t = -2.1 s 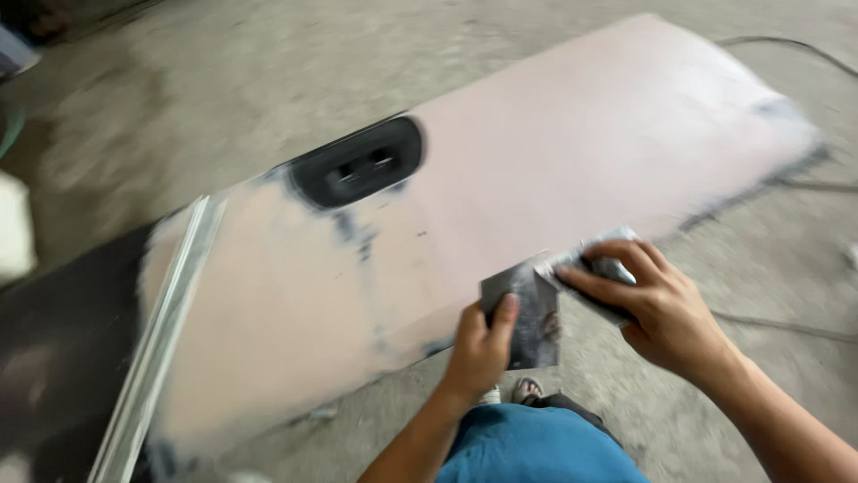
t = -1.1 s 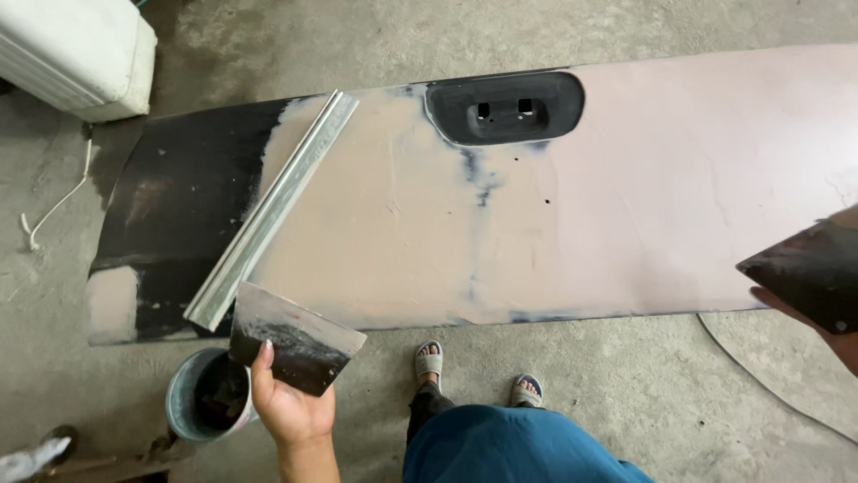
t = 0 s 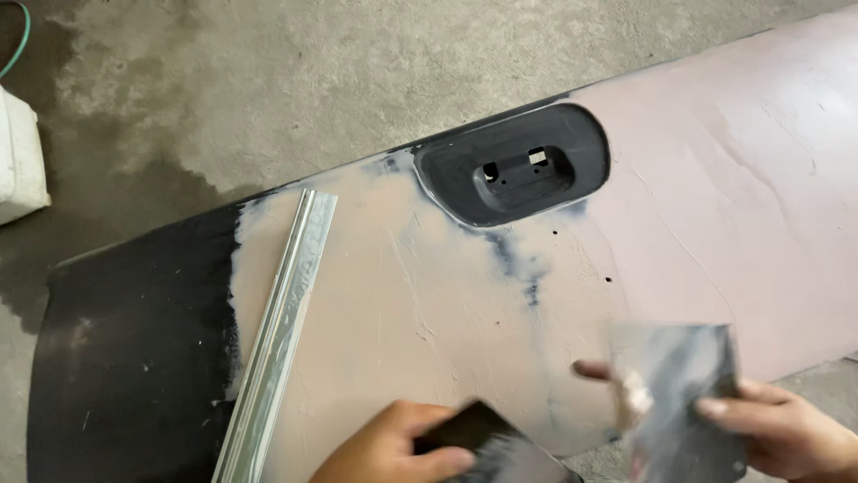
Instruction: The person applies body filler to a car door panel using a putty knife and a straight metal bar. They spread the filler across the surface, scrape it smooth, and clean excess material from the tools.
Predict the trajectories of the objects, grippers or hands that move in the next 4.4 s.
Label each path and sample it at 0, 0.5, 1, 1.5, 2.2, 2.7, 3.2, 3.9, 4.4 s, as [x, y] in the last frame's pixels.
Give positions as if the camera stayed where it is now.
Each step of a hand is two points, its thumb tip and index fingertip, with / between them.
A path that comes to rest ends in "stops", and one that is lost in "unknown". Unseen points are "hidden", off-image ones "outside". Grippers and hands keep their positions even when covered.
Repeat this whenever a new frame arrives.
dark metal spreader with pink filler edge: [499, 451] [647, 393] outside outside [642, 422] [552, 459] [364, 432] [392, 413] [390, 422]
shiny steel putty spreader: [674, 400] [783, 432] hidden hidden [768, 446] [729, 390] [530, 260] [477, 228] [474, 274]
left hand: [451, 460]/[463, 443] [520, 342]/[503, 257] [533, 458]/[563, 390] [580, 430]/[615, 389] [576, 360]/[609, 371] [493, 429]/[508, 419] [344, 459]/[354, 419] [367, 436]/[384, 441] [368, 440]/[383, 441]
right hand: [696, 401]/[668, 397] [801, 424]/[780, 426] [839, 449]/[809, 443] outside [806, 438]/[755, 426] [736, 380]/[682, 392] [555, 270]/[521, 249] [495, 259]/[472, 250] [476, 287]/[454, 280]

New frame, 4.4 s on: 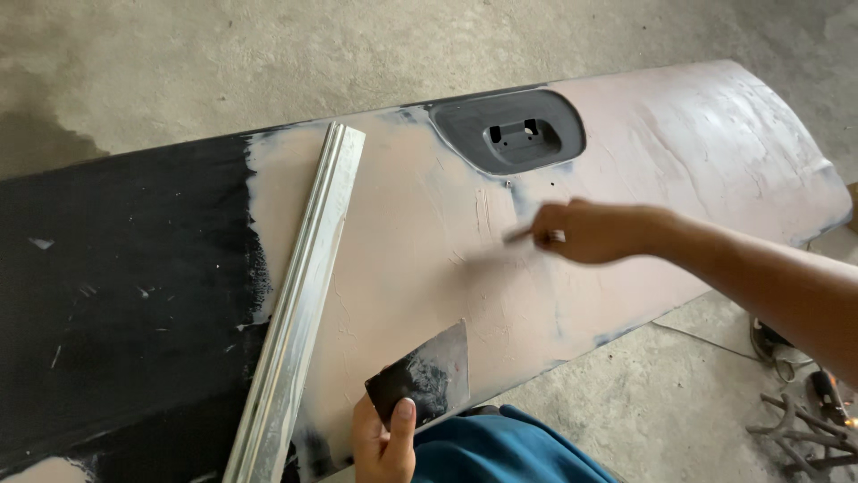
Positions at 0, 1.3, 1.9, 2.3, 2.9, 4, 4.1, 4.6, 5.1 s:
dark metal spreader with pink filler edge: [424, 378] [412, 388] [394, 380] [497, 337] [361, 369] [385, 384] stops
shiny steel putty spreader: [528, 235] [440, 183] [562, 372] [601, 392] [507, 250] [501, 199] [474, 158] [441, 206] [543, 363]
left hand: [405, 395]/[411, 400] [394, 413]/[397, 393] [375, 391]/[383, 367] [469, 325]/[488, 309] [336, 378]/[349, 372] [375, 401]/[380, 384] [372, 402]/[371, 379] [374, 400]/[363, 364] [375, 397]/[375, 382]
right hand: [536, 245]/[501, 242] [456, 187]/[441, 182] [598, 396]/[537, 349] [602, 427]/[563, 391] [511, 270]/[472, 250] [508, 220]/[482, 205] [492, 170]/[479, 167] [461, 217]/[450, 210] [557, 356]/[504, 340]

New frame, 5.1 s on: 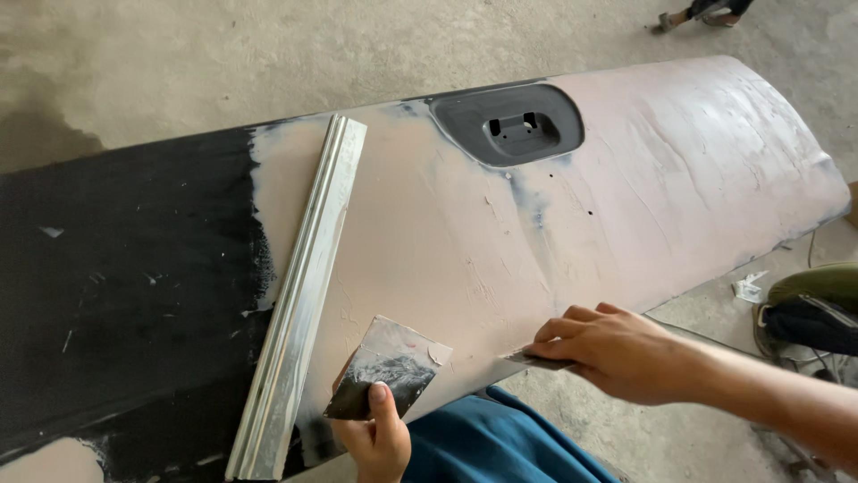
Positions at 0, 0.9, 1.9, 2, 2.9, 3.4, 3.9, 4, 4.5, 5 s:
dark metal spreader with pink filler edge: [389, 372] [385, 371] [387, 368] [388, 369] [384, 365] [385, 372] [381, 371] [381, 372] [362, 385] [336, 380]
shiny steel putty spreader: [543, 357] [460, 280] [459, 190] [462, 230] [511, 164] [512, 196] [615, 326] [599, 279] [447, 159] [560, 240]
left hand: [378, 386]/[378, 373] [375, 388]/[377, 371] [378, 386]/[375, 370] [377, 388]/[371, 365] [374, 379]/[382, 378] [377, 387]/[377, 375] [371, 382]/[373, 374] [373, 383]/[373, 374] [351, 398]/[348, 385] [326, 396]/[321, 381]
right hand: [557, 350]/[505, 334] [478, 296]/[454, 283] [495, 190]/[460, 191] [497, 228]/[458, 232] [535, 161]/[501, 159] [531, 187]/[486, 200] [626, 347]/[570, 346] [616, 294]/[553, 297] [480, 144]/[442, 164] [598, 257]/[536, 266]

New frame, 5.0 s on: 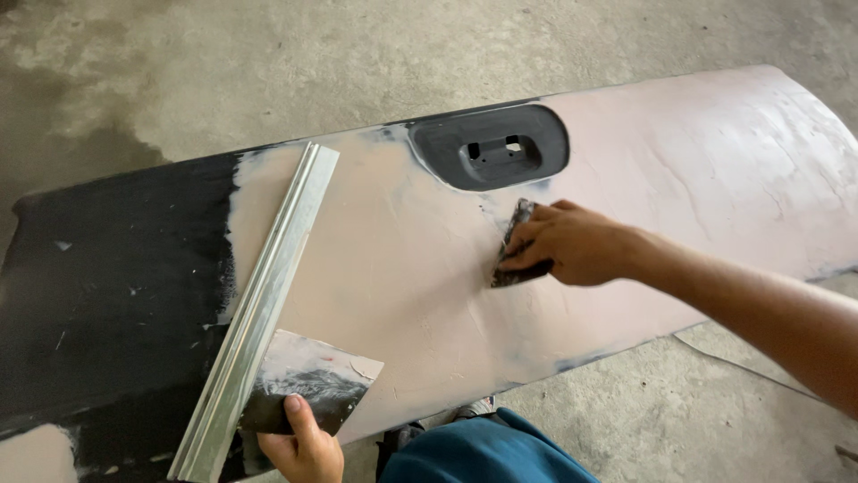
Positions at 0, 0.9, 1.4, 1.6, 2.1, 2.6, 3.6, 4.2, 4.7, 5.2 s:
dark metal spreader with pink filler edge: [308, 385] [482, 371] [301, 381] [300, 387] [301, 374] [510, 439] [562, 445] outside [562, 446] [574, 426]
shiny steel putty spreader: [521, 246] [574, 387] [557, 191] [544, 182] [470, 171] [585, 358] outside outside [671, 464] [639, 480]
left hand: [295, 400]/[296, 386] [447, 352]/[477, 339] [259, 383]/[278, 352] [258, 388]/[275, 360] [259, 377]/[278, 352] [493, 390]/[518, 386] [558, 423]/[565, 421] [584, 466]/[605, 477] [550, 421]/[559, 420] [564, 399]/[563, 395]
right hand: [559, 262]/[499, 272] [610, 420]/[535, 405] [556, 214]/[516, 189] [542, 204]/[504, 181] [470, 187]/[440, 159] [591, 329]/[594, 288] outside outside [698, 468]/[686, 436] [656, 470]/[659, 436]

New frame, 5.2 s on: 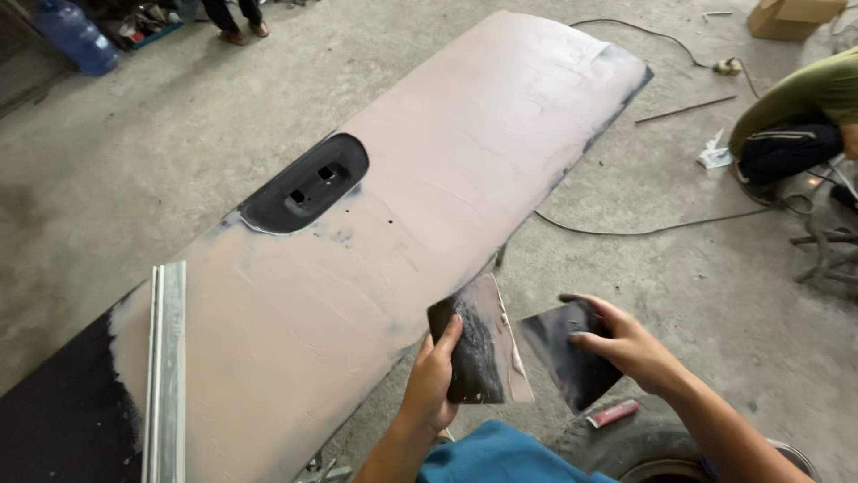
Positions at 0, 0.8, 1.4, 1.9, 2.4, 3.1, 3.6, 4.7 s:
dark metal spreader with pink filler edge: [479, 343] [408, 408] outside outside [279, 465] [274, 476] [287, 481] outside
shiny steel putty spreader: [574, 353] [503, 416] [562, 386] [421, 355] [428, 340] [396, 341] [426, 332] outside
left hand: [453, 328]/[463, 327] [391, 416]/[413, 415] outside outside/[226, 453] [257, 463]/outside [252, 476]/[278, 482] [264, 482]/[291, 474] [227, 472]/[274, 454]
right hand: [574, 336]/[573, 309] [534, 435]/[488, 441] [577, 392]/[555, 383] [435, 375]/[416, 341] [442, 357]/[419, 330] [406, 358]/[394, 325] [437, 359]/[422, 321] outside

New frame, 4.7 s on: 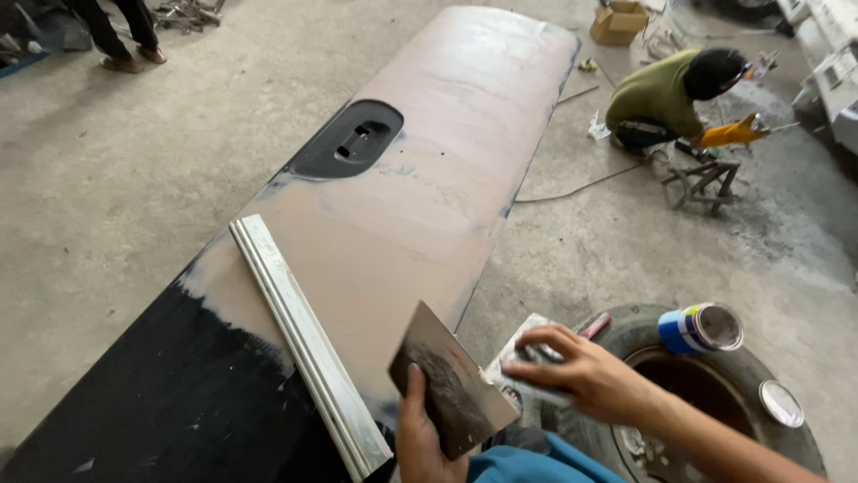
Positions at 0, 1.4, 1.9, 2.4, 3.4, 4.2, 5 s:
dark metal spreader with pink filler edge: [450, 381] [441, 378] [462, 366] [500, 364] [578, 314] [600, 306] [584, 310]
shiny steel putty spreader: [534, 360] [530, 364] [583, 362] [572, 349] [588, 253] [629, 262] [617, 264]
left hand: [410, 368]/[428, 358] [415, 367]/[429, 364] [436, 349]/[458, 345] [507, 347]/[508, 348] [566, 294]/[563, 289] [585, 286]/[607, 288] [569, 293]/[592, 299]
right hand: [536, 376]/[502, 359] [531, 381]/[511, 363] [598, 378]/[584, 327] [571, 323]/[554, 309] [701, 287]/[658, 265] [712, 380]/[768, 294] [701, 342]/[743, 287]

